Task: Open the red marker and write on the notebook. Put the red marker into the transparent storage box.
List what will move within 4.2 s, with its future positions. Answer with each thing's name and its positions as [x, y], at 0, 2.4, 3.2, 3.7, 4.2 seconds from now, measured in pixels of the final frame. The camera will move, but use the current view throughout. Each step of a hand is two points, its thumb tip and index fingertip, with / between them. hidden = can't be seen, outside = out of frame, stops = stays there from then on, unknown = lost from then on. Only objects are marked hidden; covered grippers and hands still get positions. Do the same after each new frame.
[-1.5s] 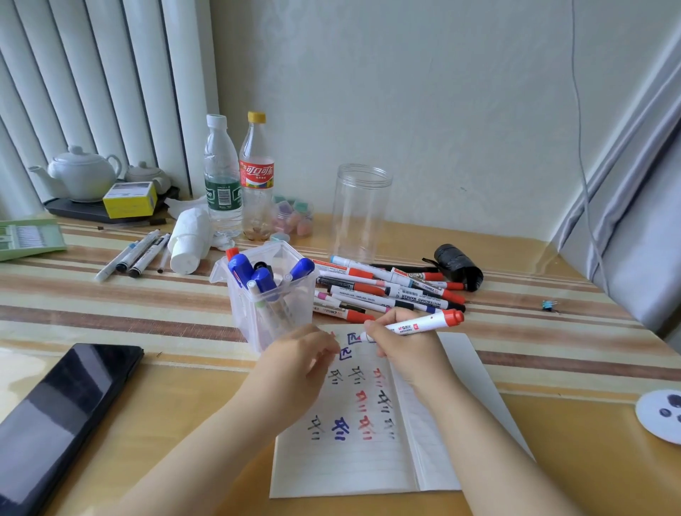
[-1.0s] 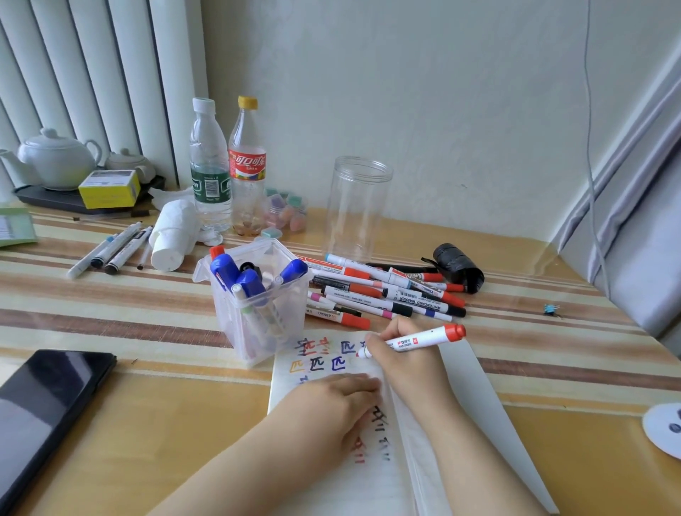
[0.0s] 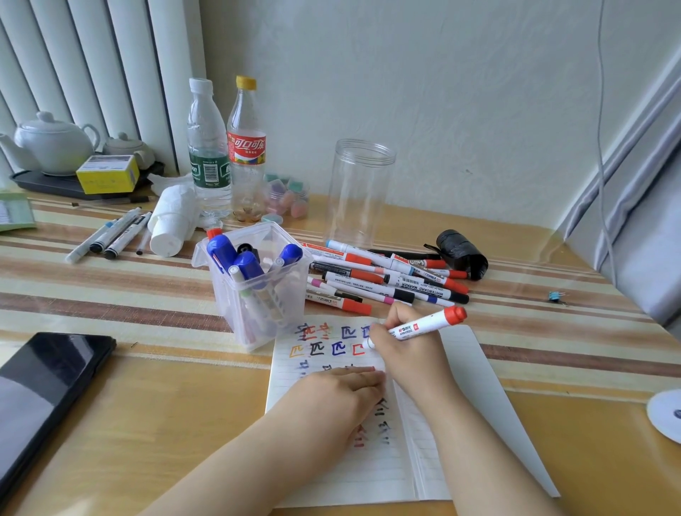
white marker with red ends: [415, 328] [333, 367] [296, 211] [283, 246] [283, 246]
left hand: [361, 437]/[386, 420] [334, 410]/[358, 367] [130, 259]/[133, 249] [251, 323]/[266, 305] [314, 346]/[325, 337]
right hand: [373, 327]/[392, 340] [337, 354]/[322, 350] [273, 219]/[283, 238] [343, 228]/[347, 221] [333, 301]/[339, 290]

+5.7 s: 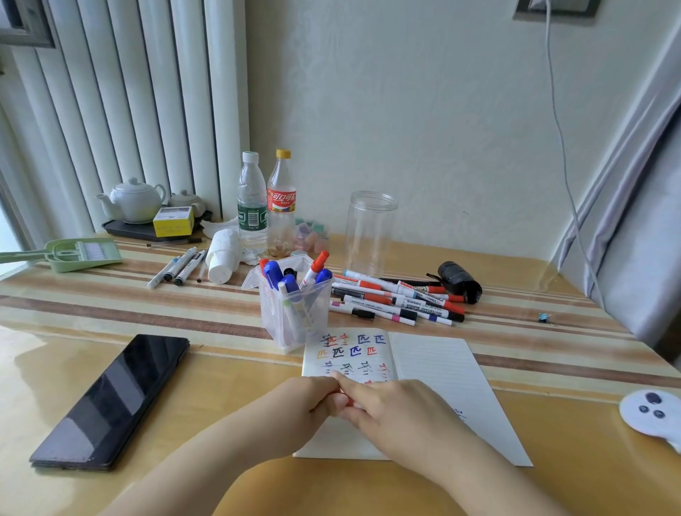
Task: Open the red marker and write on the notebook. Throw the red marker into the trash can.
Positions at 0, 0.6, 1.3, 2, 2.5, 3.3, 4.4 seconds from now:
red whiteboard marker with printed label: [351, 400] [394, 322] [365, 342] [361, 348] [364, 348] [354, 340] outside
red whiteboard marker cap: [327, 370] [296, 343] [295, 354] [292, 354] [292, 356] [297, 364] hidden
left hand: [346, 389]/[342, 408] [309, 346]/[308, 337] [308, 358]/[312, 353] [310, 352]/[307, 356] [308, 360]/[309, 353] [326, 370]/[320, 375] unknown
right hand: [335, 397]/[322, 353] [379, 309]/[363, 298] [331, 334]/[336, 350] [328, 345]/[342, 356] [330, 346]/[345, 357] [310, 347]/[333, 362] outside

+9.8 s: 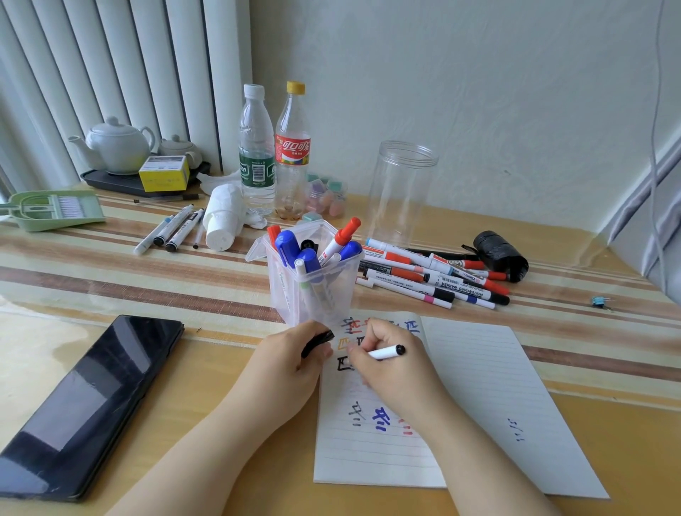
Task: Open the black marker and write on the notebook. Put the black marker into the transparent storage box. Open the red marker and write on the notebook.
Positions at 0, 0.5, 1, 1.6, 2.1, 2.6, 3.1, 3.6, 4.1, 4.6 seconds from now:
slim white marker with black ends: [380, 354] [392, 345] [439, 346] [416, 355] [300, 207] hidden hidden hidden hidden hidden
dark marker with red ends: [390, 271] [390, 271] [390, 271] [390, 271] [390, 271] [390, 271] [390, 271] [382, 268] [405, 244] [453, 348]
black marker cap: [318, 342] [319, 346] [355, 357] [356, 376] [249, 213] hidden hidden hidden hidden hidden
red marker cap: [408, 276] [408, 276] [408, 276] [408, 276] [408, 276] [408, 276] [408, 276] [411, 281] [416, 288] [394, 349]
left hand: [330, 342]/[336, 333] [329, 345]/[329, 341] [355, 352]/[367, 355] [354, 365]/[361, 365] [266, 223]/[275, 213] [301, 200]/[298, 192] [423, 321]/[432, 307] [391, 333]/[400, 318] [391, 309]/[394, 295] [395, 342]/[391, 347]
right hand: [350, 344]/[370, 359] [361, 330]/[381, 349] [383, 319]/[412, 346] [362, 329]/[403, 356] [378, 270]/[370, 293] [422, 263]/[423, 291] [436, 288]/[429, 283] [389, 273]/[393, 266] [401, 264]/[406, 268] [410, 352]/[412, 387]

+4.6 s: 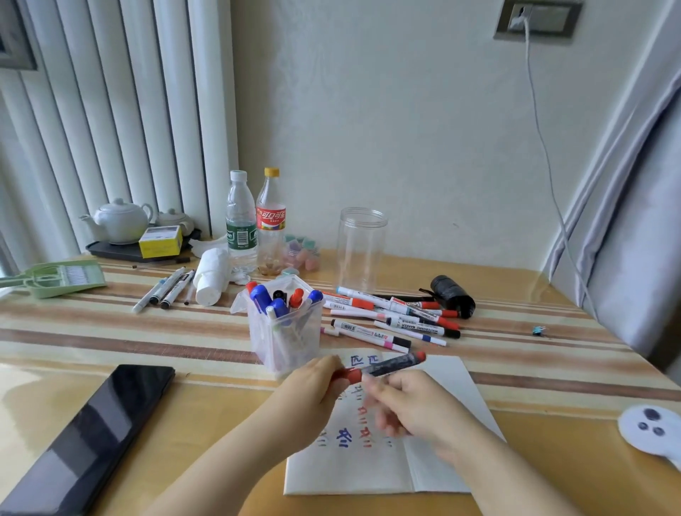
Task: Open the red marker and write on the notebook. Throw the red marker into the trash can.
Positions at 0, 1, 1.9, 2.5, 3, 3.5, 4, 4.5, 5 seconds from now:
dark marker with red ends: [385, 366] [378, 385] [359, 368] [357, 372] [368, 356] [281, 347] outside outside hidden
red marker cap: [349, 376] [293, 382] [296, 375] [295, 376] [303, 376] [228, 390] outside hidden hidden
left hand: [348, 369]/[347, 374] [300, 376]/[307, 370] [303, 380]/[308, 371] [303, 380]/[307, 369] [315, 385]/[322, 374] [267, 388]/[269, 384] outside unknown
right hand: [358, 375]/[362, 404] [371, 369]/[354, 348] [337, 372]/[353, 384] [334, 374]/[349, 386] [342, 353]/[357, 370] [261, 329]/[296, 360] outside outside outside

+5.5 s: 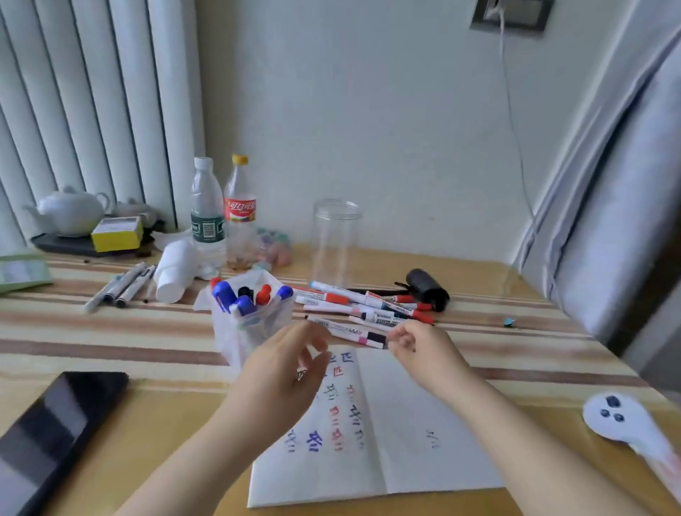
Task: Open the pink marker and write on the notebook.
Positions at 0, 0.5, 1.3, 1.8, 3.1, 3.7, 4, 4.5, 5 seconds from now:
slim white marker with pink band: [350, 337] [335, 331] [340, 362] [346, 383] [344, 372] [342, 378] [348, 377] [365, 353] [356, 355]
left hand: [325, 355]/[333, 347] [324, 345]/[330, 332] [326, 355]/[329, 357] [309, 377]/[302, 399] [293, 365]/[293, 357] [291, 368]/[292, 364] [292, 369]/[292, 366] [307, 364]/[310, 364] [301, 372]/[309, 374]
right hand: [391, 341]/[388, 338] [350, 335]/[357, 334] [325, 364]/[323, 341] [303, 391]/[293, 381] [316, 371]/[335, 380] [315, 379]/[333, 387] [322, 379]/[337, 384] [328, 344]/[346, 361] [310, 352]/[334, 368]

